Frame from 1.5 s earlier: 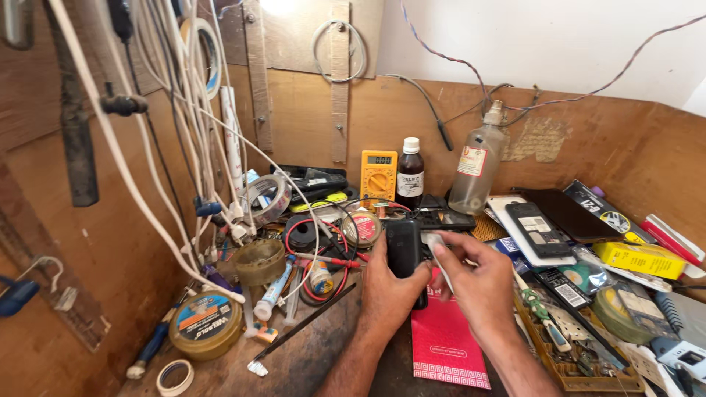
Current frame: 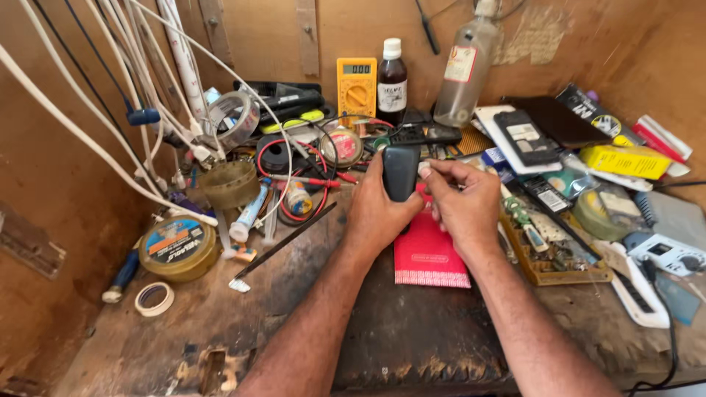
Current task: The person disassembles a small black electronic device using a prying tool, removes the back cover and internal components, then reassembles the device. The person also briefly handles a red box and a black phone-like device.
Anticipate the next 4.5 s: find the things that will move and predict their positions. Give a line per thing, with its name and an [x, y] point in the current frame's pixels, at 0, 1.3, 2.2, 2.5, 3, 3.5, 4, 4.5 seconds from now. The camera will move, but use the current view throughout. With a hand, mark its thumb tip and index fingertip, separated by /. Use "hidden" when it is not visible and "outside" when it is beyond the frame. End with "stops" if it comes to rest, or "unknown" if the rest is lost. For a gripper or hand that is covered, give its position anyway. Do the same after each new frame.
small black mobile phone: [400, 179] [384, 182] [392, 182] [390, 182] [385, 185] [362, 181] [358, 180] [366, 178]
thin metal prying tool: [427, 183] [424, 203] [417, 177] [418, 184] [438, 198] [405, 198] [401, 197] [426, 220]
black phone back cover: [400, 174] [383, 177] [392, 177] [390, 177] [385, 179] [360, 178] [357, 178] [364, 176]
left hand: [417, 195]/[391, 155] [409, 184]/[379, 163] [412, 196]/[384, 149] [410, 195]/[377, 148] [404, 192]/[393, 170] [379, 164]/[364, 160] [376, 165]/[364, 162] [367, 159]/[366, 157]
right hand: [424, 174]/[424, 169] [414, 178]/[411, 169] [414, 174]/[416, 164] [416, 173]/[417, 163] [430, 177]/[425, 181] [404, 195]/[404, 188] [399, 201]/[396, 203] [418, 192]/[416, 196]

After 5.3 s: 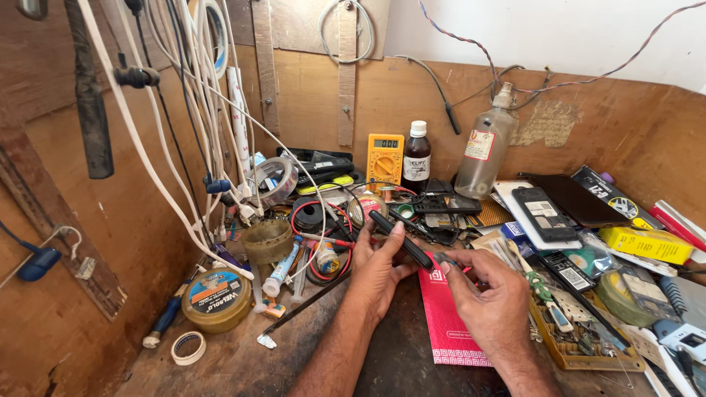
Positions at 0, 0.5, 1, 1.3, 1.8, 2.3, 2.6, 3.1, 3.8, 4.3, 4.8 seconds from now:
thin metal prying tool: [458, 270] [463, 277] [463, 286] [462, 287] [454, 289] [471, 257] [463, 286] [460, 286] [462, 289] [462, 284] [457, 293]
right hand: [448, 268]/[449, 255] [449, 268]/[448, 254] [441, 269]/[441, 254] [439, 268]/[441, 254] [435, 276]/[438, 263] [459, 257]/[460, 248] [438, 268]/[439, 255] [434, 270]/[435, 256] [438, 268]/[442, 255] [439, 268]/[441, 254] [437, 271]/[441, 264]

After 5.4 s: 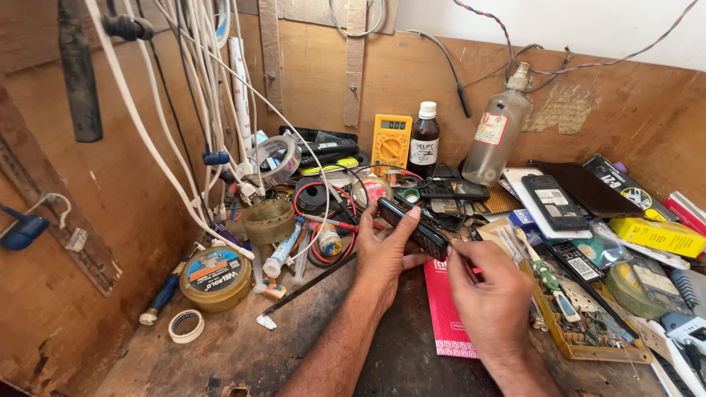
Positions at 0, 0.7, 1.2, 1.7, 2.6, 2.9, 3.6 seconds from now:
thin metal prying tool: [470, 268] [471, 264] [475, 262] [472, 262] [475, 248] [470, 251] [463, 257]
black phone back cover: [420, 225] [425, 227] [449, 234] [448, 236] stops
left hand: [414, 211]/[384, 200] [420, 217]/[398, 198] [411, 216]/[417, 205] [382, 204]/[409, 189] stops
right hand: [452, 252]/[455, 242] [453, 248]/[460, 241] [452, 251]/[463, 237] [453, 253]/[466, 240] [447, 252]/[476, 245] [441, 254]/[473, 253] [449, 257]/[468, 251]

